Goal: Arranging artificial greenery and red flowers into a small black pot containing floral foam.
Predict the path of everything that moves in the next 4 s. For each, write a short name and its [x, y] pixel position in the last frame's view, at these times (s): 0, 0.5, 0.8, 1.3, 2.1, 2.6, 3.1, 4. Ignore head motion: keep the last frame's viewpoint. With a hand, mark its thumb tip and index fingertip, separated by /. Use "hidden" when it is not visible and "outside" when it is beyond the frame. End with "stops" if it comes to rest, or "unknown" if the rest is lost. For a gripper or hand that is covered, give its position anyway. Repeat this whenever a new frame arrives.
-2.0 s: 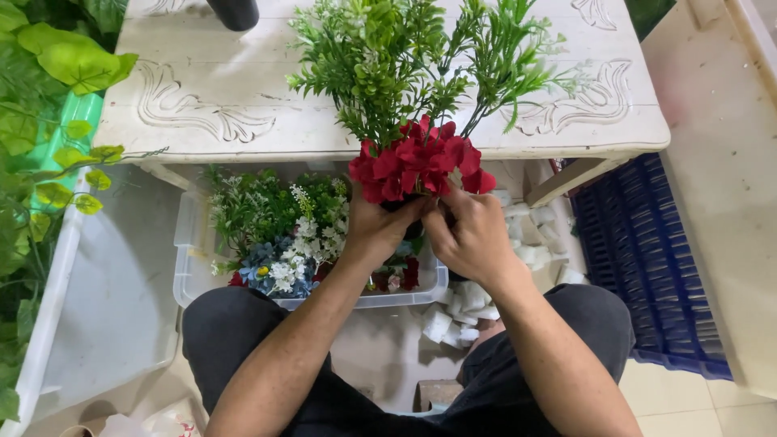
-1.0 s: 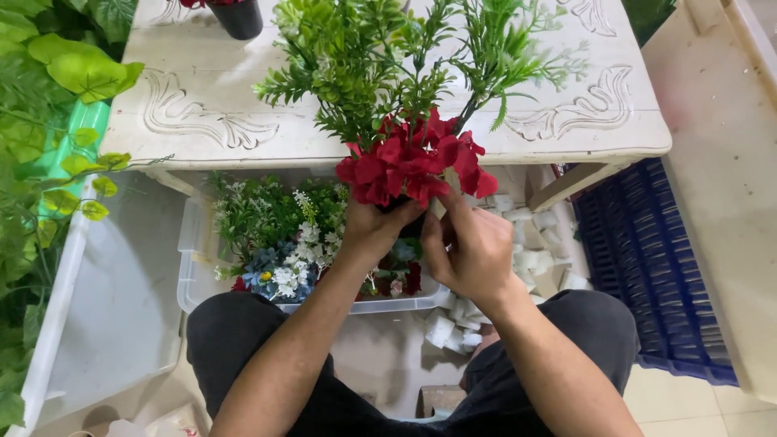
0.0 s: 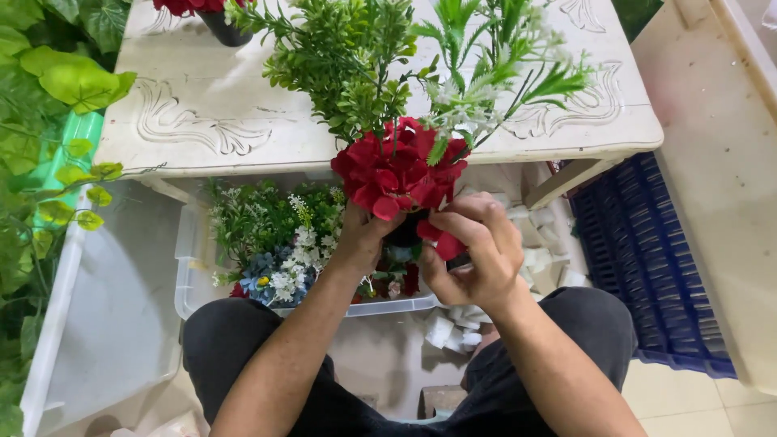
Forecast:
left hand: [400, 215]/[397, 182] [418, 224]/[407, 187] [416, 222]/[405, 189] [414, 220]/[404, 191] [397, 221]/[386, 179] [408, 222]/[396, 183] [430, 216]/[407, 204] [430, 205]/[391, 167]
right hand: [424, 245]/[429, 214] [423, 219]/[429, 195] [441, 218]/[449, 227] [440, 209]/[441, 178] [455, 194]/[463, 173] [450, 189]/[462, 157] [461, 197]/[451, 147] [429, 201]/[438, 173]

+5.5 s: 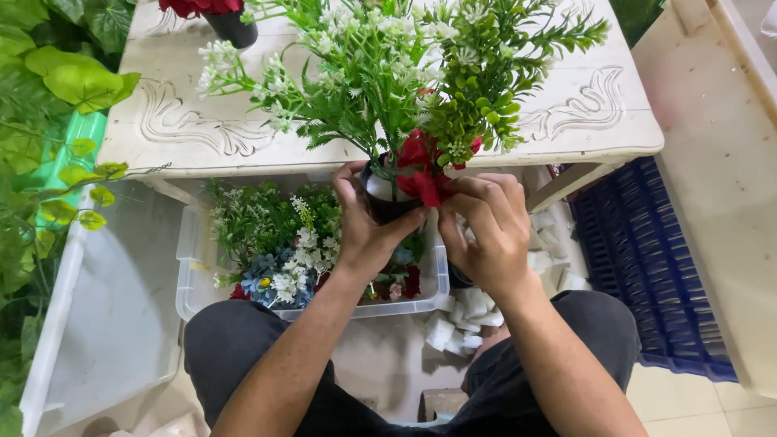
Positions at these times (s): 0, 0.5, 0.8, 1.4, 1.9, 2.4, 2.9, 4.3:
right hand: [446, 191]/[441, 201] [437, 195]/[442, 181] [430, 201]/[427, 216] [468, 198]/[458, 210] [424, 203]/[423, 214] [425, 209]/[424, 202] [422, 200]/[435, 201] [453, 198]/[450, 201]

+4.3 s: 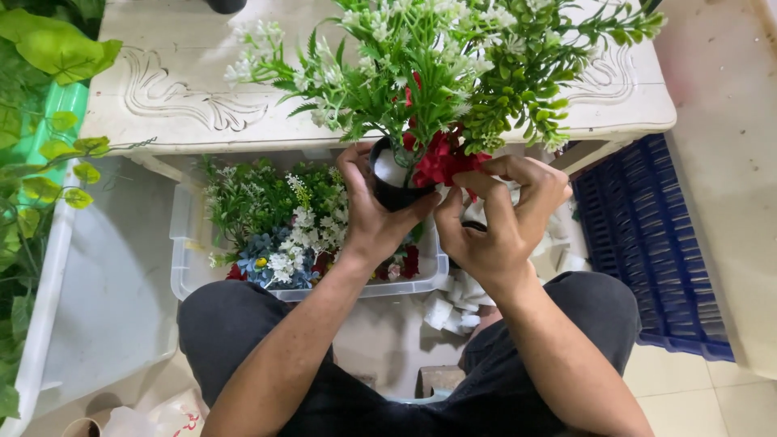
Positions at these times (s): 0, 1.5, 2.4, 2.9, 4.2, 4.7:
left hand: [442, 196]/[375, 145] [431, 196]/[372, 142] [398, 206]/[379, 133] [364, 220]/[353, 168] [400, 210]/[389, 155] [408, 209]/[397, 156]
right hand: [461, 178]/[458, 181] [454, 182]/[468, 162] [447, 197]/[452, 178] [451, 205]/[477, 159] [433, 199]/[507, 115] [441, 193]/[518, 113]

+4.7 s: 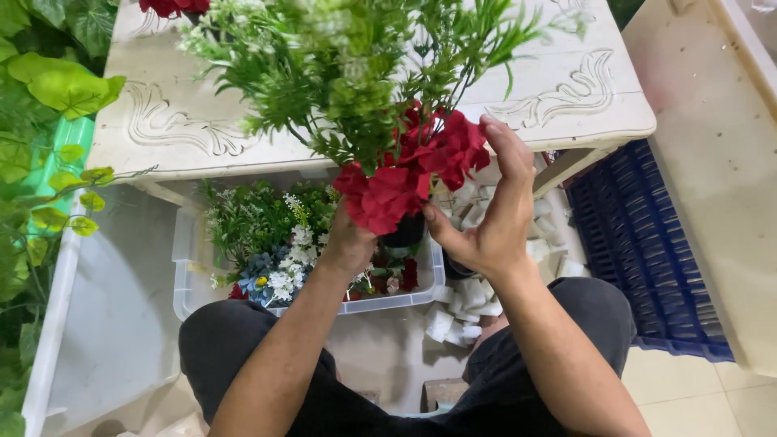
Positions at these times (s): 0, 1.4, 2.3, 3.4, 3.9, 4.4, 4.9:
small black pot with red flowers and greenery: [396, 158] [384, 146] [394, 150] stops
left hand: [397, 220]/[385, 169] [416, 216]/[360, 154] [398, 201]/[340, 152] [407, 215]/[380, 171] [418, 213]/[365, 162] [423, 204]/[343, 144] [421, 193]/[349, 137]
right hand: [422, 203]/[490, 125] [392, 205]/[403, 168] [374, 212]/[406, 172] [368, 215]/[395, 190] [371, 211]/[387, 196] [370, 214]/[389, 187] [371, 213]/[391, 190]

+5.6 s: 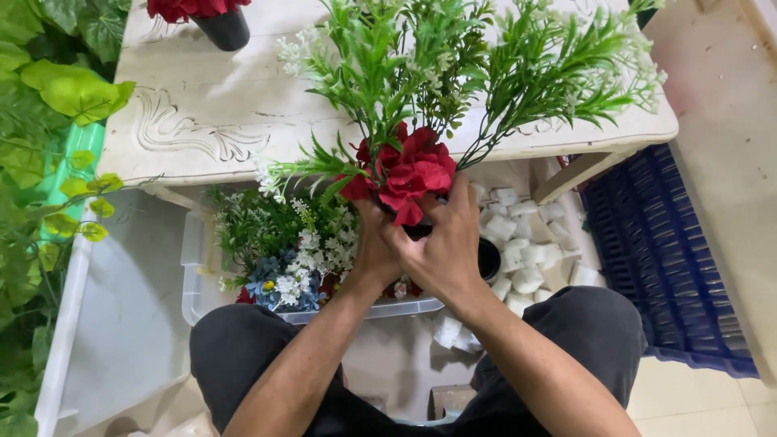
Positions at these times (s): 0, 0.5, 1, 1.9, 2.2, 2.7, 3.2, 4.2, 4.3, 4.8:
small black pot with red flowers and greenery: [413, 164] [408, 159] [404, 162] [409, 164] [403, 165] [416, 163] [402, 166] [395, 170] stops
left hand: [412, 205]/[351, 160] [428, 208]/[364, 163] [438, 224]/[375, 168] [436, 229]/[411, 179] [443, 241]/[419, 187] [431, 252]/[387, 168] [414, 250]/[386, 168] [375, 230]/[389, 182] [369, 222]/[391, 186] [344, 208]/[378, 208]
right hand: [380, 221]/[402, 206] [389, 216]/[392, 195] [408, 209]/[397, 184] [431, 199]/[426, 179] [440, 199]/[432, 185] [469, 176]/[477, 162] [456, 193]/[464, 195] [447, 216]/[450, 202] [470, 202]/[467, 189] [451, 196]/[452, 192]

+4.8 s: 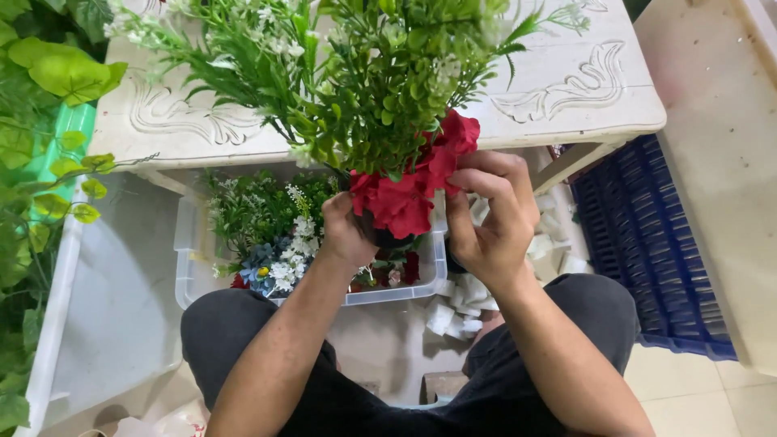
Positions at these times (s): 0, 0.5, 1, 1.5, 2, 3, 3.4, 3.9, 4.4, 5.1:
left hand: [341, 191]/[375, 192] [339, 171]/[360, 198] [343, 185]/[378, 168] [340, 179]/[368, 185] [342, 180]/[375, 184] [344, 173]/[374, 195] [345, 182]/[377, 184] [320, 173]/[354, 184] [349, 155]/[389, 154] [330, 171]/[407, 161]
right hand: [449, 176]/[449, 172] [472, 208]/[476, 199] [440, 192]/[500, 164] [433, 181]/[440, 176] [443, 183]/[445, 186] [431, 186]/[438, 198] [463, 191]/[478, 172] [459, 190]/[471, 188] [493, 172]/[490, 155] [474, 181]/[468, 166]

